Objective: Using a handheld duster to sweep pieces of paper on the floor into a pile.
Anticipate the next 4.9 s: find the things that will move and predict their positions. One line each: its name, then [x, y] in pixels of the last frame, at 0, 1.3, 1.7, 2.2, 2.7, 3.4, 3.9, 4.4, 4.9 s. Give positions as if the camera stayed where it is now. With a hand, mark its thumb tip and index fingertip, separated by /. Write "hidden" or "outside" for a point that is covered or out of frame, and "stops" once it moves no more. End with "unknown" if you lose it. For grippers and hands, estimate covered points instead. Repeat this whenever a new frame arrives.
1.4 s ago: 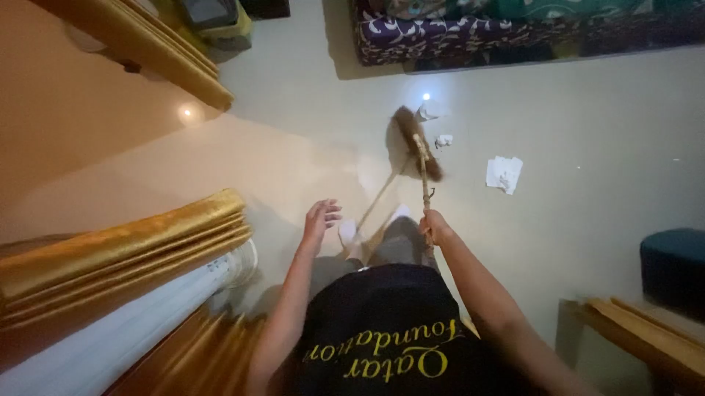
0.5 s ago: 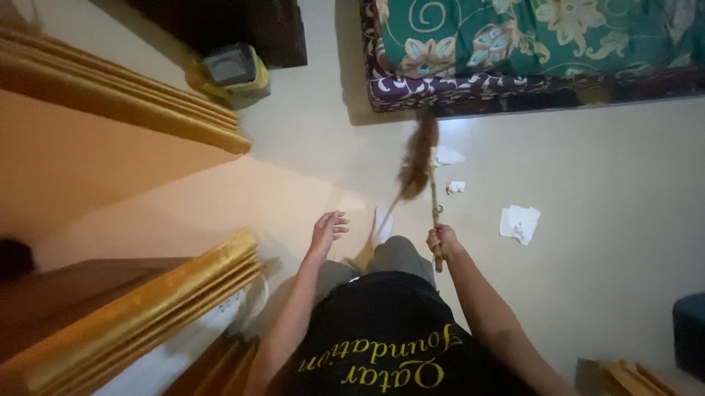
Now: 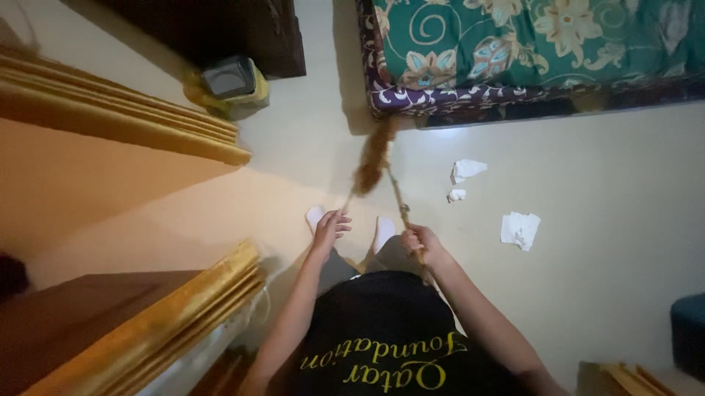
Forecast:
brown fiber broom with wooden handle: [389, 171] [280, 118] [304, 150] [343, 184] [360, 178] [381, 166] [436, 188] [437, 213] [398, 246]
left hand: [338, 210]/[346, 213] [257, 174]/[269, 178] [248, 183]/[258, 188] [283, 186]/[292, 192] [310, 189]/[317, 193] [354, 197]/[361, 200] [342, 219]/[349, 221] [347, 274]/[356, 273] [369, 296]/[376, 292]
right hand: [407, 223]/[414, 233] [306, 170]/[307, 175] [322, 199]/[321, 201] [340, 240]/[338, 246] [379, 233]/[375, 236] [408, 229]/[411, 237] [455, 240]/[458, 248] [435, 263]/[439, 275] [424, 281]/[432, 289]

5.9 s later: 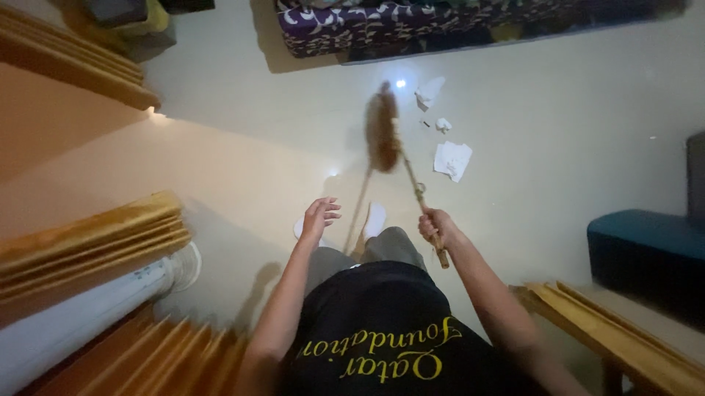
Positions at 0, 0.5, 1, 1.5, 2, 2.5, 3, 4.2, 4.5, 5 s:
brown fiber broom with wooden handle: [401, 151] [396, 165] [453, 159] [399, 181] [444, 199] [413, 251] [488, 228] [499, 221] [548, 249] [607, 306]
left hand: [326, 200]/[335, 199] [354, 188]/[360, 190] [370, 200]/[376, 201] [385, 230]/[390, 230] [396, 279]/[403, 277] [429, 274]/[432, 272] [444, 278]/[448, 275] [456, 277]/[459, 276] [501, 273]/[500, 274] [567, 275]/[558, 278]
right hand: [424, 207]/[427, 217] [429, 209]/[431, 218] [465, 213]/[469, 225] [439, 223]/[444, 230] [455, 260]/[458, 273] [449, 283]/[453, 292] [512, 276]/[517, 286] [519, 290]/[519, 304] [580, 345]/[583, 362] [577, 336]/[571, 351]

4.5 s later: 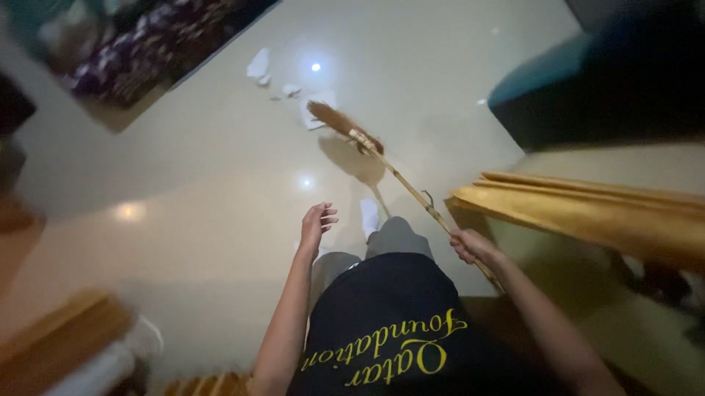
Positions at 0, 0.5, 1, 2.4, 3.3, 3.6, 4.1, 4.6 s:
brown fiber broom with wooden handle: [377, 155] [485, 175] [412, 156] [426, 240] [412, 201] [381, 220] [353, 168] [404, 206]
left hand: [321, 204]/[331, 205] [383, 172]/[387, 178] [370, 155]/[372, 163] [318, 194]/[323, 200] [280, 181]/[287, 187] [262, 174]/[270, 181] [256, 163]/[264, 170] [269, 162]/[278, 168]
right hand: [452, 229]/[459, 244] [473, 219]/[470, 237] [408, 206]/[406, 213] [389, 281]/[386, 287] [392, 271]/[386, 280] [366, 245]/[353, 255] [351, 223]/[351, 232] [379, 251]/[372, 261]

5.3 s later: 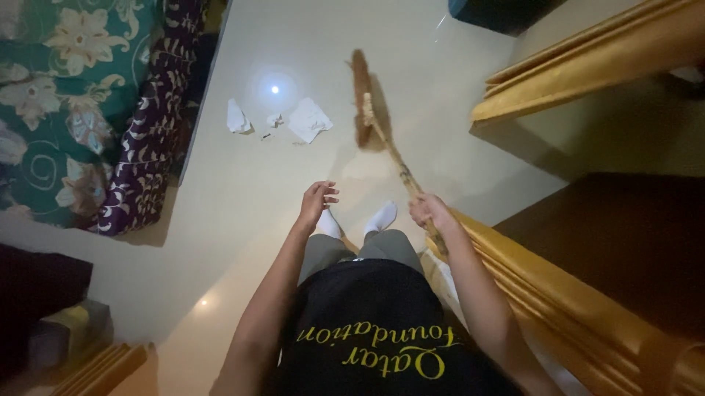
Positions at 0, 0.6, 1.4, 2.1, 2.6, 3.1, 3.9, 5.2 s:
brown fiber broom with wooden handle: [377, 128] [419, 162] [441, 123] [376, 78] [462, 57] [442, 34] [465, 22] outside
left hand: [326, 184]/[334, 184] [345, 173]/[352, 174] [360, 154]/[366, 157] [320, 98]/[329, 104] [331, 69]/[339, 77] [395, 17]/[399, 29] [412, 12]/[413, 26] [342, 78]/[350, 81]
right hand: [414, 193]/[414, 203] [407, 199]/[409, 205] [455, 182]/[451, 191] [389, 135]/[393, 141] [446, 103]/[445, 112] [475, 108]/[479, 119] [499, 85]/[501, 93] [438, 44]/[443, 53]

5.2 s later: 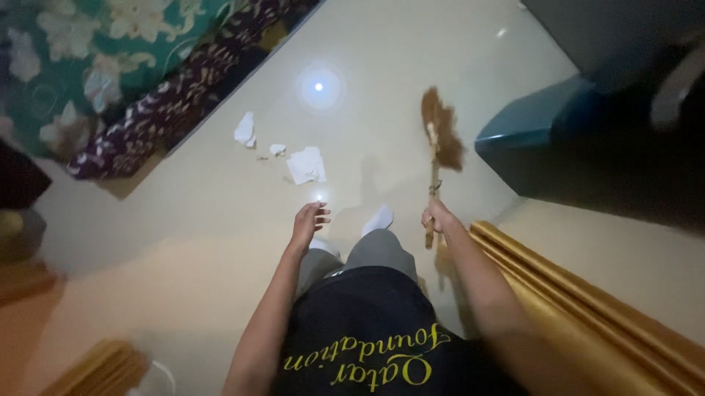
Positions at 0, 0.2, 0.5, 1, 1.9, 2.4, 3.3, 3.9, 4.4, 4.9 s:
brown fiber broom with wooden handle: [435, 154] [384, 161] [318, 146] [202, 214] [238, 173] [193, 177] [138, 190] [202, 127] [186, 133] [219, 115]
left hand: [316, 203]/[325, 205] [295, 211]/[305, 211] [261, 222]/[273, 220] [216, 263]/[233, 259] [211, 253]/[229, 249] [199, 239]/[218, 235] [157, 226]/[176, 221] [160, 206]/[181, 205] stops
right hand: [428, 195]/[427, 207] [400, 201]/[399, 211] [368, 218]/[371, 232] [265, 237]/[270, 242] [311, 210]/[312, 218] [249, 188]/[248, 192] [194, 182]/[196, 179] [253, 158]/[252, 161] [237, 153]/[236, 154] [271, 157]/[265, 163]

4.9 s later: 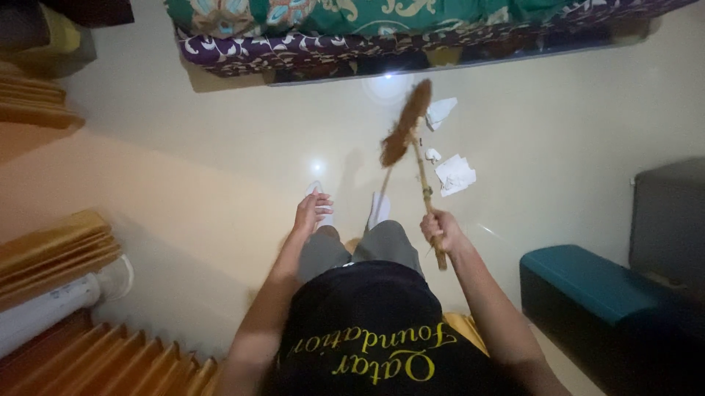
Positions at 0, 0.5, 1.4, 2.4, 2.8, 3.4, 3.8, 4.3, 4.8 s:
brown fiber broom with wooden handle: [415, 143] [392, 161] [337, 229] [399, 262] [411, 240] [379, 260] [412, 256] [404, 251] [373, 238]
left hand: [314, 191]/[328, 196] [327, 209]/[340, 213] [332, 283]/[344, 282] [342, 306]/[355, 303] [347, 310]/[361, 306] [340, 307]/[354, 303] [342, 309]/[357, 305] [342, 308]/[356, 306] [334, 304]/[349, 302]
right hand: [433, 210]/[431, 216] [418, 210]/[419, 221] [373, 265]/[381, 273] [452, 297]/[457, 309] [453, 290]/[460, 303] [443, 305]/[449, 318] [467, 300]/[478, 311] [450, 299]/[454, 311] [439, 305]/[447, 321]

